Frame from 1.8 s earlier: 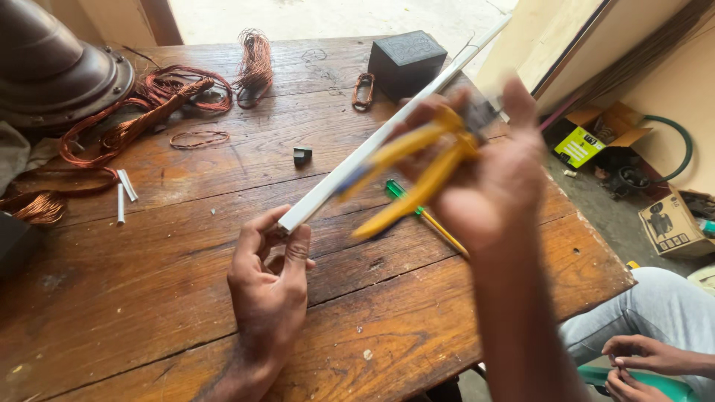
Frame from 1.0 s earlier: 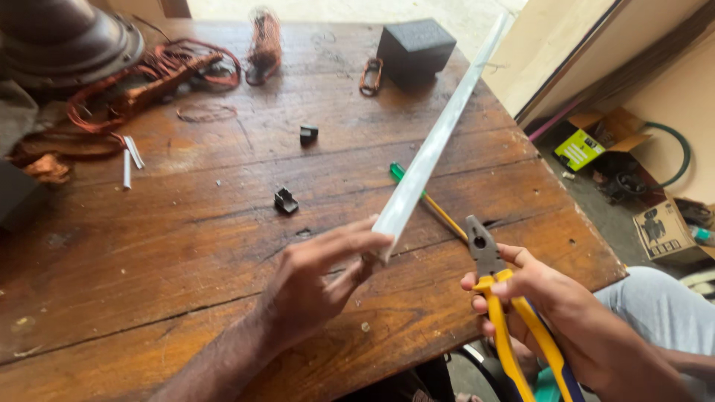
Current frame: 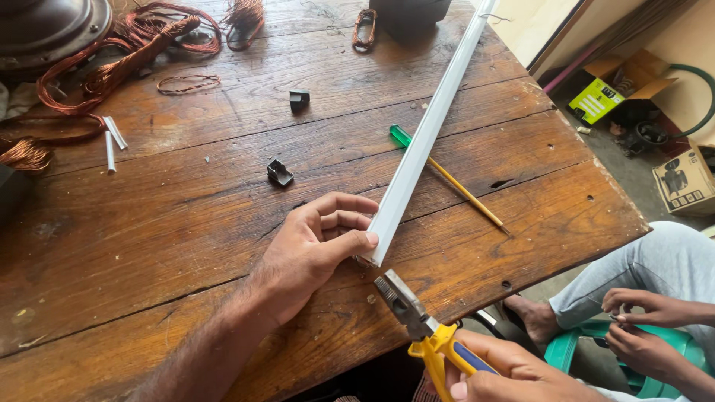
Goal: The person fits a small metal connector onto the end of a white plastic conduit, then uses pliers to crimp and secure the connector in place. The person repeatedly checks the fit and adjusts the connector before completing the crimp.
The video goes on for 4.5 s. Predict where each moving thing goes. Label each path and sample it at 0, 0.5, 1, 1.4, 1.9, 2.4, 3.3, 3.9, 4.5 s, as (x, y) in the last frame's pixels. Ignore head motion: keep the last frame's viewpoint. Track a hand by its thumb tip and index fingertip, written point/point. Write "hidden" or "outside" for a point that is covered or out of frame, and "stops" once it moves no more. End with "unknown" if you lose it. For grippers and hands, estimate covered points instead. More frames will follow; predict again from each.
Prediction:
long white plastic conduit: (433, 121) (435, 121) (436, 124) (432, 137) (434, 135) (433, 133) (417, 99) (373, 104) (369, 126)
yellow and blue handled pliers: (438, 344) (441, 334) (442, 335) (447, 337) (441, 357) (445, 341) (422, 229) (399, 189) (411, 186)
left hand: (375, 242)/(378, 212) (381, 249)/(381, 219) (382, 252)/(384, 223) (385, 253)/(384, 219) (386, 254)/(386, 224) (383, 251)/(382, 223) (358, 156)/(366, 129) (379, 95)/(372, 108) (385, 100)/(379, 117)
right hand: (456, 386)/(434, 373) (456, 372)/(430, 341) (460, 384)/(441, 341) (451, 392)/(432, 348) (463, 395)/(439, 359) (465, 390)/(441, 366) (426, 278)/(422, 272) (396, 230)/(403, 228) (412, 225)/(431, 222)

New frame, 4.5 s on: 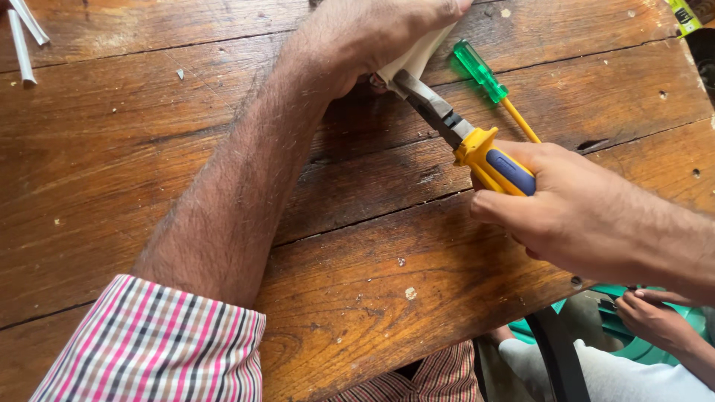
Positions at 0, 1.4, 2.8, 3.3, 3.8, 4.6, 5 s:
long white plastic conduit: (425, 47) outside outside outside outside outside outside
yellow and blue handled pliers: (478, 150) (502, 143) (489, 149) (502, 139) (507, 140) (502, 211) (496, 232)
left hand: (462, 6)/(439, 32) (467, 9)/(426, 52) (466, 13)/(427, 52) (464, 4)/(418, 48) (461, 6)/(424, 56) (459, 63)/(435, 105) (461, 69)/(436, 116)
right hand: (473, 206)/(497, 201) (515, 194)/(534, 149) (496, 213)/(512, 205) (514, 195)/(534, 166) (517, 187)/(539, 155) (518, 270)/(534, 261) (509, 281)/(526, 285)

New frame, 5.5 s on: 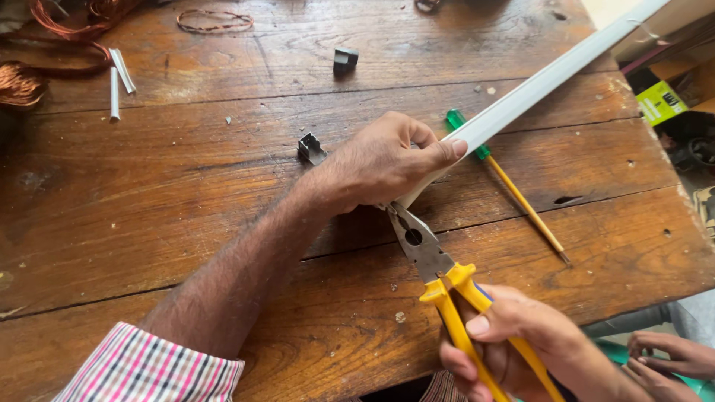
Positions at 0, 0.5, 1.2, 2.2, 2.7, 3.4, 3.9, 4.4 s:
long white plastic conduit: (534, 89) (561, 111) (547, 81) (543, 83) (545, 76) (546, 98) (557, 113) (556, 112)
yellow and blue handled pliers: (450, 288) (432, 292) (499, 274) (514, 303) (512, 302) (557, 293) (524, 338) (504, 324)
left hand: (459, 146)/(431, 179) (461, 154)/(419, 187) (465, 139)/(459, 169) (473, 124)/(474, 160) (463, 123)/(466, 159) (491, 145)/(493, 165) (495, 174)/(480, 208) (490, 167)/(467, 197)
right hand: (477, 326)/(451, 323) (476, 329)/(425, 327) (507, 333)/(516, 303) (513, 366)/(510, 332) (507, 363)/(500, 329) (538, 336)/(530, 301) (523, 388)/(506, 356) (522, 370)/(499, 342)

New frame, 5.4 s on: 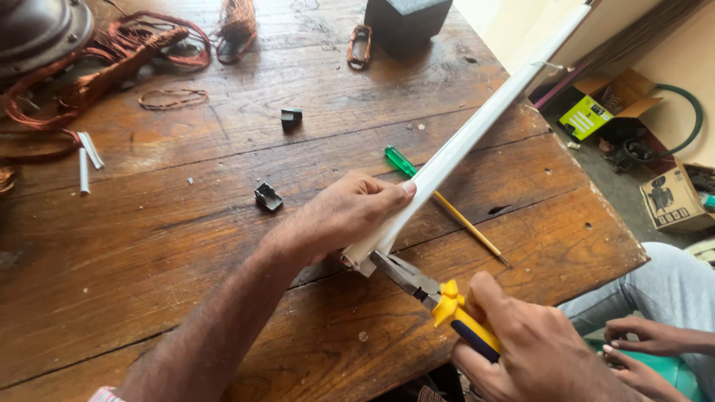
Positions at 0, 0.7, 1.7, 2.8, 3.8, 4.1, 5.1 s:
long white plastic conduit: (475, 128) (471, 129) (491, 151) (441, 152) (463, 167) (469, 166) (458, 163)
yellow and blue handled pliers: (450, 306) (457, 338) (489, 335) (389, 366) (385, 392) (392, 388) (425, 391)
left hand: (408, 190)/(406, 220) (401, 174)/(421, 185) (432, 186)/(477, 225) (419, 195)/(452, 206) (436, 211)/(477, 218) (440, 219)/(479, 226) (447, 221)/(472, 228)
right hand: (463, 346)/(477, 311) (477, 392)/(445, 371) (570, 348)/(557, 342) (591, 350)/(585, 353) stops

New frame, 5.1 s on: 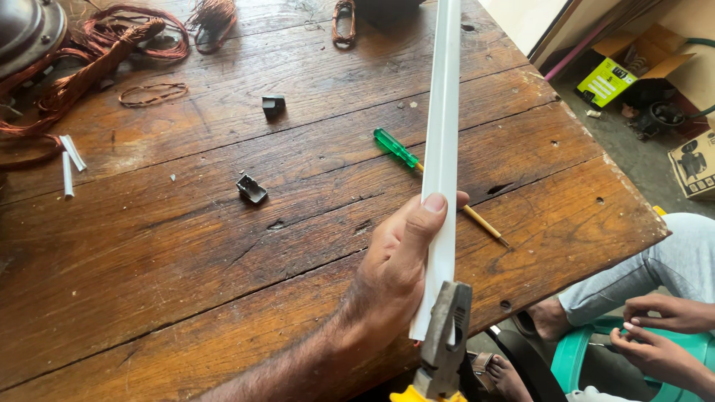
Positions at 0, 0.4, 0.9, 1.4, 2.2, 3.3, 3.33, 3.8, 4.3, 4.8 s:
long white plastic conduit: (442, 140) (479, 148) (479, 144) (451, 131) (458, 108) (505, 126) (504, 125) (514, 113) (565, 136) (629, 157)
yellow and blue handled pliers: (436, 374) (432, 367) (428, 364) (426, 358) (531, 330) (590, 349) (591, 354) (568, 333) (598, 281) (566, 229)
left hand: (430, 205)/(464, 210) (446, 213)/(485, 219) (446, 212)/(488, 224) (429, 193)/(461, 206) (433, 181)/(463, 158) (487, 255)/(509, 198) (488, 256)/(509, 198) (482, 288)/(487, 201) (443, 290)/(503, 231) (430, 260)/(461, 215)
right hand: (609, 324)/(603, 329) (611, 322)/(608, 328) (612, 319)/(611, 324) (614, 315)/(614, 318) (609, 322)/(612, 325) (525, 304)/(535, 290) (526, 307)/(536, 291) (506, 283)/(537, 269) (525, 277)/(514, 252) (529, 248)/(505, 217)

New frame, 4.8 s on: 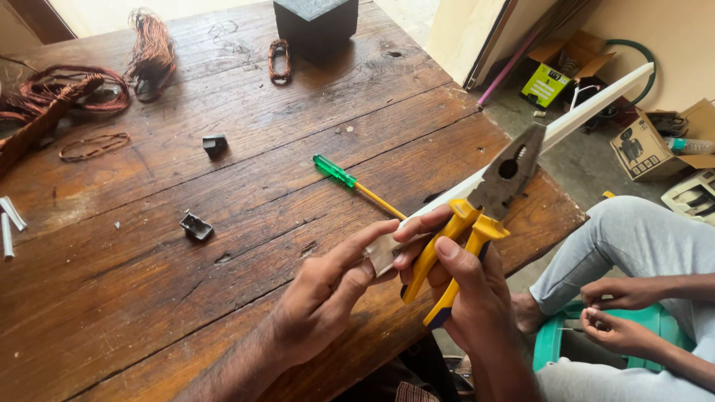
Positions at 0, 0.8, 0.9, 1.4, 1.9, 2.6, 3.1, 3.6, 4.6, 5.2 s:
long white plastic conduit: (512, 156) (406, 119) (395, 115) (399, 128) (402, 129) (406, 129) (395, 134) (393, 141) (394, 159) (389, 165)
yellow and blue handled pliers: (475, 223) (410, 225) (411, 219) (419, 210) (420, 205) (420, 202) (412, 204) (411, 203) (425, 203) (420, 202)
left hand: (365, 267)/(390, 223) (325, 287)/(339, 244) (324, 282)/(336, 239) (328, 290)/(341, 263) (327, 278)/(333, 239) (327, 290)/(343, 255) (331, 288)/(330, 252) (331, 291)/(336, 254) (349, 306)/(364, 264) (357, 312)/(373, 276)
right hand: (447, 244)/(427, 219) (387, 249)/(370, 226) (390, 244)/(372, 219) (378, 253)/(384, 209) (376, 243)/(390, 210) (375, 242)/(385, 213) (371, 245)/(377, 214) (371, 247)/(377, 220) (385, 228)/(379, 222) (384, 232)/(376, 227)

